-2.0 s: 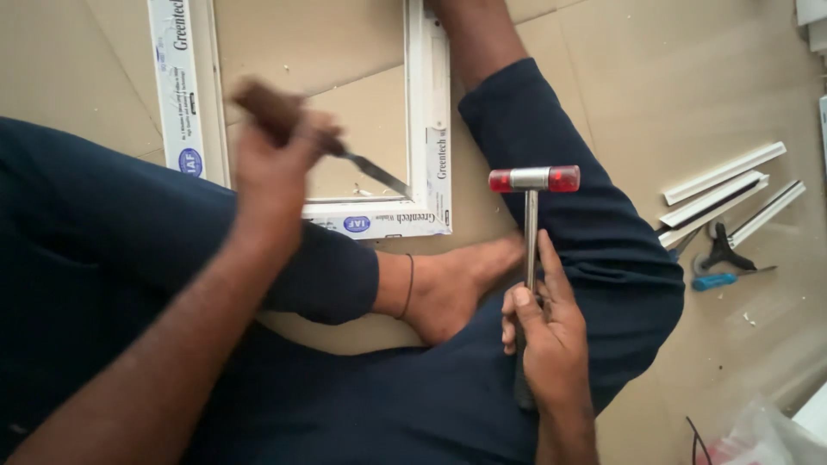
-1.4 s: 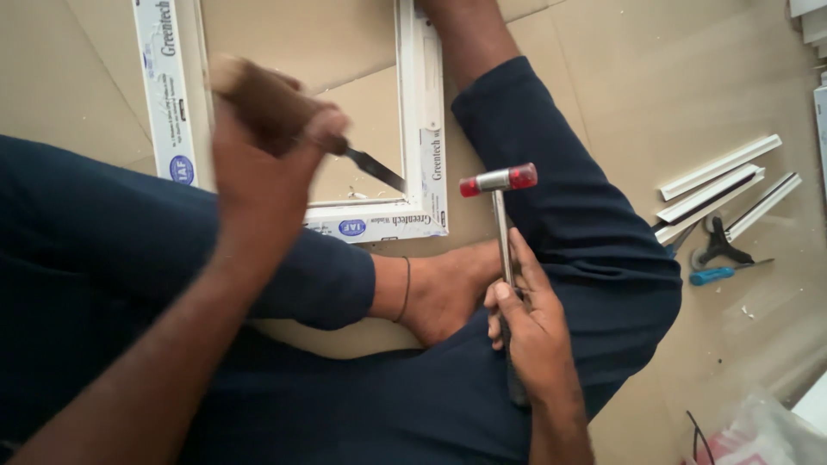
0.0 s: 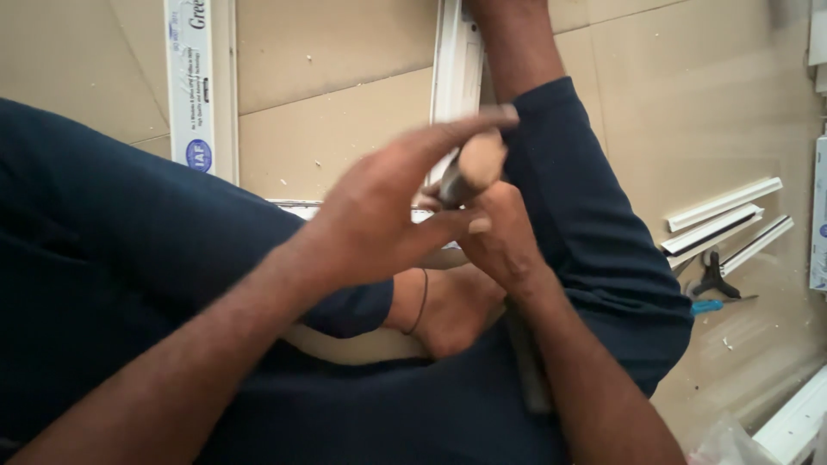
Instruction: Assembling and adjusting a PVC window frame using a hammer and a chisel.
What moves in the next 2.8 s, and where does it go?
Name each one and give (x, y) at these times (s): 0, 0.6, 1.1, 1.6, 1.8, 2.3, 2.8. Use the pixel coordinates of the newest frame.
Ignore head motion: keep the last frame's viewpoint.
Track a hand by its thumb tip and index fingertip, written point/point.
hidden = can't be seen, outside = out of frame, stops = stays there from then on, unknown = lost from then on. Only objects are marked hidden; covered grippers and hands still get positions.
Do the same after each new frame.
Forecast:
wooden-handled chisel: (459, 181) (593, 183) (531, 187) (523, 202) (497, 234) (528, 230) (483, 283)
left hand: (487, 216)/(498, 118) (449, 148)/(453, 97) (421, 128)/(429, 103) (417, 126)/(425, 99) (411, 122)/(419, 94) (458, 203)/(463, 137) (537, 362)/(540, 325)
right hand: (433, 203)/(441, 190) (513, 155)/(513, 155) (470, 174)/(470, 175) (463, 183)/(466, 185) (449, 199)/(455, 201) (473, 196)/(476, 201) (441, 225)/(454, 213)

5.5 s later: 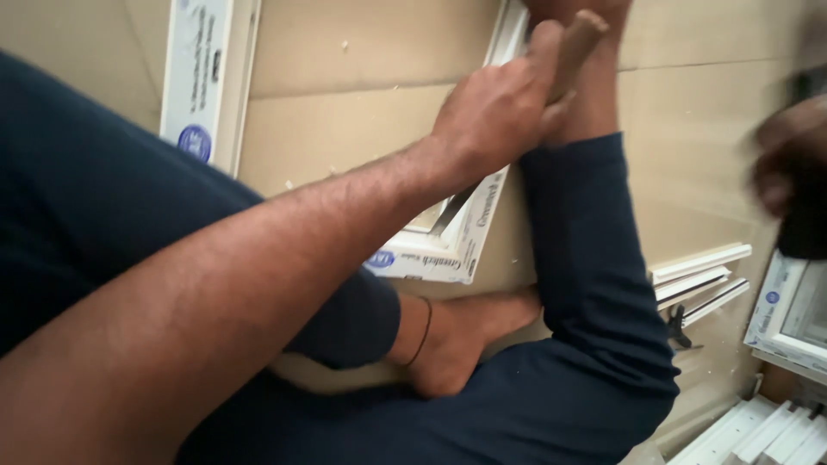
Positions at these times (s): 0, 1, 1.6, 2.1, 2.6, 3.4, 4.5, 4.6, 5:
wooden-handled chisel: (517, 129) (601, 230) (528, 302) (507, 288) (501, 286) (498, 287) (541, 273) (570, 257) (580, 290)
left hand: (567, 95)/(544, 45) (621, 273)/(635, 190) (601, 392)/(574, 371) (587, 372)/(554, 360) (590, 378)/(562, 361) (586, 380)/(563, 361) (618, 346)/(621, 296) (608, 309)/(619, 226) (497, 80)/(495, 88)

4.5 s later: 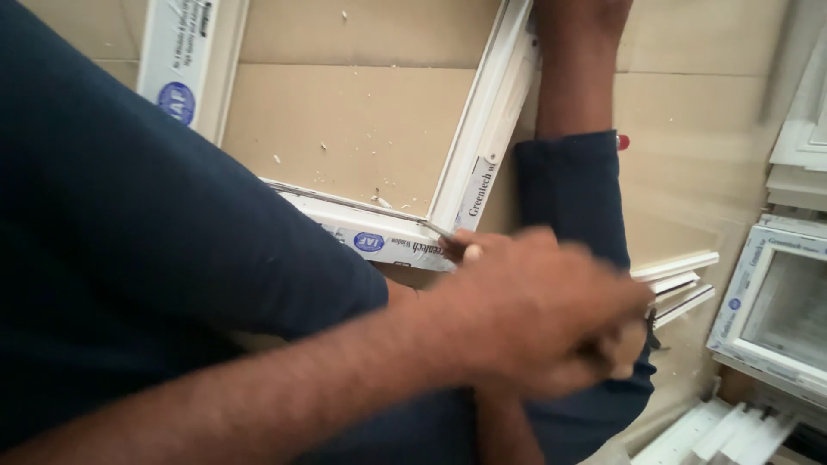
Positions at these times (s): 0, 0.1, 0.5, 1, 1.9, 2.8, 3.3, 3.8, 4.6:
hammer with red plastic faces: (623, 142) (623, 142) (623, 142) (623, 142) (628, 214) (627, 395) outside (596, 391) (542, 371)
wooden-handled chisel: (530, 287) (560, 269) (568, 306) (529, 300) (583, 291) (575, 304) (556, 297) (556, 277) (526, 274)
left hand: (615, 376)/(619, 319) (610, 337)/(627, 242) (514, 49)/(507, 64) (545, 167)/(548, 134) (589, 334)/(628, 280) (569, 350)/(611, 301) (548, 327)/(599, 290) (555, 305)/(592, 263) (529, 307)/(561, 266)
right hand: (467, 255)/(460, 243) (480, 253)/(465, 241) (521, 275)/(514, 261) (499, 274)/(490, 246) (626, 228)/(641, 214) (622, 451)/(647, 432) outside/(672, 436) (563, 419)/(617, 372) (532, 403)/(567, 349)

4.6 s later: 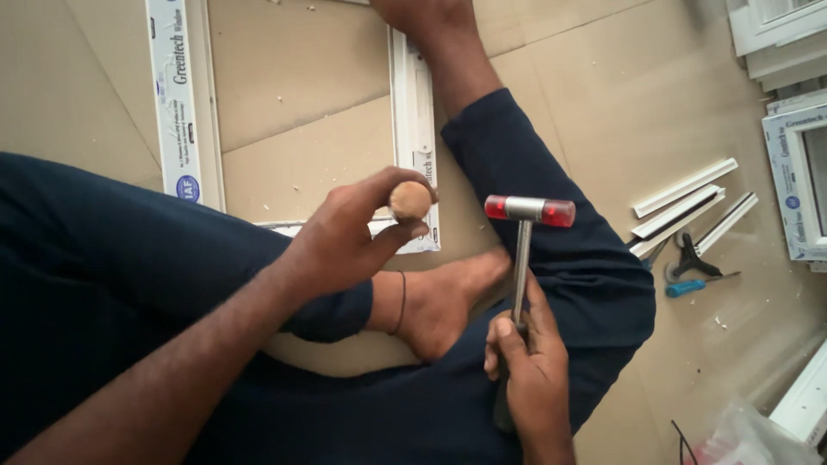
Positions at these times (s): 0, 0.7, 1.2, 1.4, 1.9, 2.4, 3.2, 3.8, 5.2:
hammer with red plastic faces: (519, 297) (487, 284) (643, 265) (632, 287) (525, 267) (511, 256) (510, 258) (646, 255) (511, 252)
wooden-handled chisel: (406, 207) (399, 213) (503, 211) (502, 207) (427, 197) (431, 174) (433, 156) (436, 148) (430, 266)
left hand: (424, 231)/(428, 190) (418, 243)/(430, 203) (514, 219)/(520, 190) (509, 216)/(517, 191) (438, 218)/(441, 159) (455, 201)/(457, 178) (459, 178)/(458, 157) (482, 148)/(483, 122) (468, 323)/(478, 297)
right hand: (502, 320)/(525, 267) (527, 340)/(534, 280) (603, 287)/(646, 221) (609, 299)/(643, 251) (524, 282)/(537, 235) (517, 275)/(527, 236) (518, 276)/(528, 238) (650, 242)/(626, 245) (516, 280)/(533, 237)

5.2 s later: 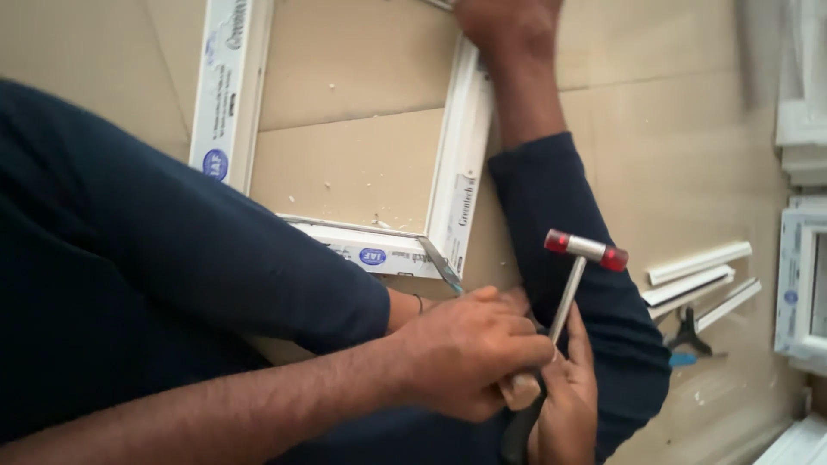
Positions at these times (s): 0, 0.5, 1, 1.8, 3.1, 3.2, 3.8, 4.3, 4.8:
hammer with red plastic faces: (560, 323) hidden hidden (522, 300) hidden hidden (527, 394) (528, 394) (562, 374)
wooden-handled chisel: (481, 323) (468, 310) (458, 308) (455, 303) (479, 266) (509, 236) (499, 208) (503, 221) (504, 255)
left hand: (512, 395)/(533, 372) (511, 405)/(522, 380) (505, 394)/(512, 366) (508, 380)/(505, 356) (516, 303)/(516, 270) (529, 267)/(543, 212) (517, 235)/(531, 186) (518, 249)/(536, 198) (509, 286)/(527, 247)

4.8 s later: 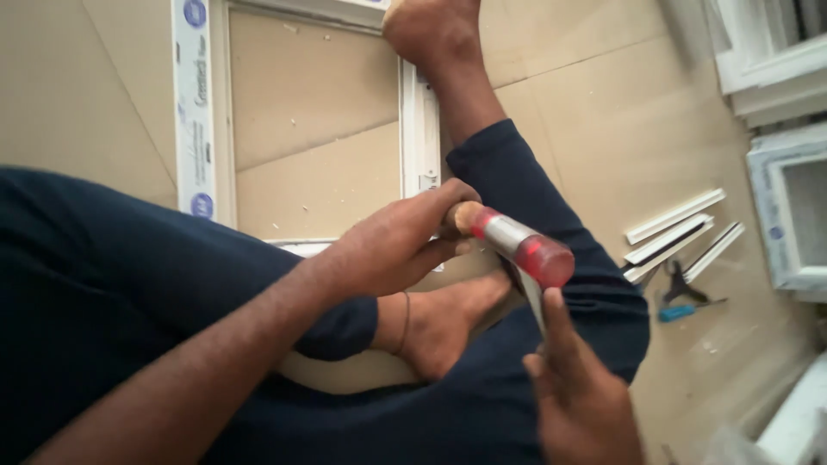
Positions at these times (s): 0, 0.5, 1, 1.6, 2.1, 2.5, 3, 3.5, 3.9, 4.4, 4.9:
hammer with red plastic faces: (543, 323) (555, 336) (528, 335) (518, 334) (559, 360) (589, 320) (568, 324) (549, 321) (535, 319) (535, 318) (583, 339)
wooden-handled chisel: (455, 222) (438, 217) (431, 239) (413, 247) (417, 241) (523, 247) (442, 211) (443, 233) (441, 232) (438, 232) (473, 237)
left hand: (466, 251)/(474, 210) (462, 240)/(472, 202) (455, 259)/(461, 222) (439, 266)/(441, 231) (430, 270)/(450, 231) (538, 262)/(553, 226) (470, 229)/(466, 192) (473, 245)/(472, 218) (471, 246)/(472, 219) (470, 247)/(468, 217) (503, 261)/(498, 226)
right hand: (537, 367)/(552, 311) (538, 358)/(565, 299) (519, 354)/(537, 294) (508, 355)/(524, 294) (556, 385)/(555, 314) (573, 348)/(603, 287) (558, 338)/(579, 291) (540, 338)/(563, 287) (526, 338)/(546, 285) (523, 344)/(548, 287) (561, 374)/(600, 308)

